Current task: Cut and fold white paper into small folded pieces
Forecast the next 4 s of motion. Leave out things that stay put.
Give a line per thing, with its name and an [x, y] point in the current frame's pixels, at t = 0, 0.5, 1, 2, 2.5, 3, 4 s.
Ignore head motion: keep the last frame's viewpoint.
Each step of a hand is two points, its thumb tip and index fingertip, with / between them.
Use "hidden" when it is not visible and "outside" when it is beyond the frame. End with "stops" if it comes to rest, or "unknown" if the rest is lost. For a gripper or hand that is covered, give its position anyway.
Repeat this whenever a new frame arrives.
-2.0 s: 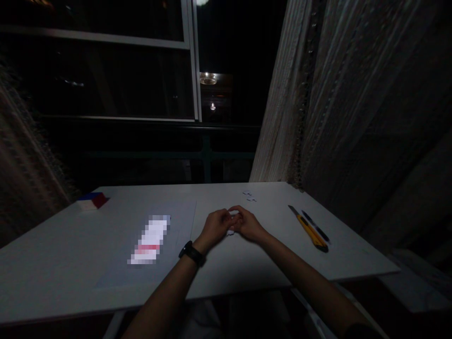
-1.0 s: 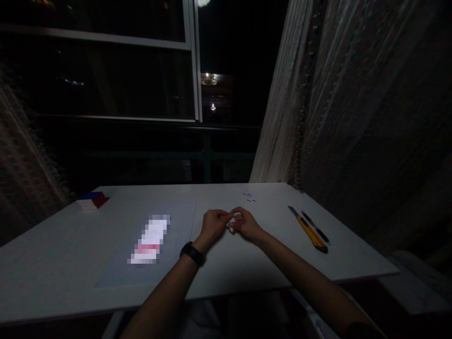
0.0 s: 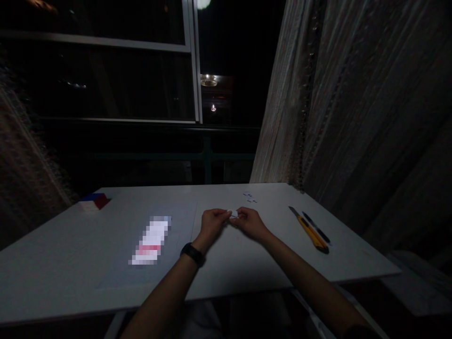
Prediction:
small folded white paper: [234, 215] [231, 214] [235, 218] [236, 232] [236, 230] [234, 223] [222, 212]
left hand: [232, 213]/[230, 214] [231, 213]/[229, 211] [233, 216]/[233, 224] [235, 225]/[230, 234] [240, 218]/[236, 229] [238, 212]/[232, 222] [220, 203]/[220, 214]
right hand: [231, 221]/[235, 219] [233, 216]/[232, 213] [232, 223]/[237, 222] [234, 234]/[239, 239] [237, 230]/[238, 232] [234, 223]/[235, 225] [224, 213]/[224, 210]

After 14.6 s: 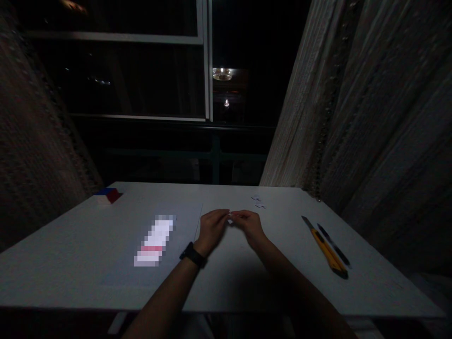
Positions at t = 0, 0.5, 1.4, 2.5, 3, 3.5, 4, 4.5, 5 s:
small folded white paper: [230, 219] [230, 220] [234, 215] [235, 214] [233, 215] [235, 218] [238, 215] [234, 215] [234, 217]
left hand: [229, 216]/[231, 213] [229, 217]/[231, 215] [238, 219]/[235, 213] [232, 213]/[235, 210] [231, 211]/[235, 211] [234, 212]/[236, 212] [238, 218]/[236, 212] [234, 214]/[234, 210] [231, 212]/[231, 209]

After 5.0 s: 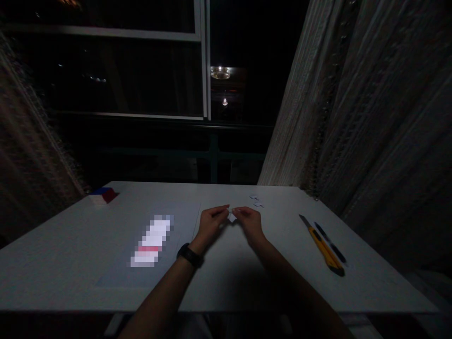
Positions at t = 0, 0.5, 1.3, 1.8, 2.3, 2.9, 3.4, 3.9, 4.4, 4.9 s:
small folded white paper: [232, 216] [231, 218] [230, 217] [230, 221] [230, 220] [229, 221] [231, 223] [232, 218] [231, 230] [229, 228]
left hand: [229, 211]/[229, 208] [230, 212]/[231, 220] [228, 211]/[227, 219] [229, 212]/[227, 221] [228, 213]/[226, 222] [228, 213]/[226, 222] [230, 218]/[231, 223] [230, 212]/[235, 215] [231, 218]/[231, 222] [231, 220]/[226, 226]
right hand: [233, 211]/[233, 211] [230, 213]/[232, 214] [233, 209]/[233, 215] [232, 213]/[234, 220] [236, 207]/[232, 220] [230, 214]/[232, 222] [226, 226]/[232, 229] [228, 220]/[233, 230] [228, 220]/[230, 232] [228, 227]/[232, 231]

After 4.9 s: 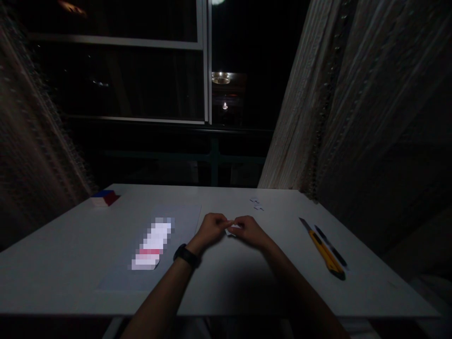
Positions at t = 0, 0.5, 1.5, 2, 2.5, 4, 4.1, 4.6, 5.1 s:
small folded white paper: [230, 231] [233, 226] [238, 231] [236, 229] [237, 230] [236, 224] stops
left hand: [232, 222]/[227, 229] [233, 222]/[234, 225] [235, 228]/[229, 233] [232, 232]/[234, 229] [237, 235]/[234, 229] [235, 222]/[237, 223] [236, 224]/[238, 226] [235, 226]/[239, 229] [237, 228]/[241, 228]
right hand: [229, 230]/[233, 234] [232, 226]/[232, 229] [242, 228]/[248, 236] [238, 227]/[239, 226] [237, 225]/[238, 224] [238, 225]/[238, 224] [238, 226]/[239, 224] stops

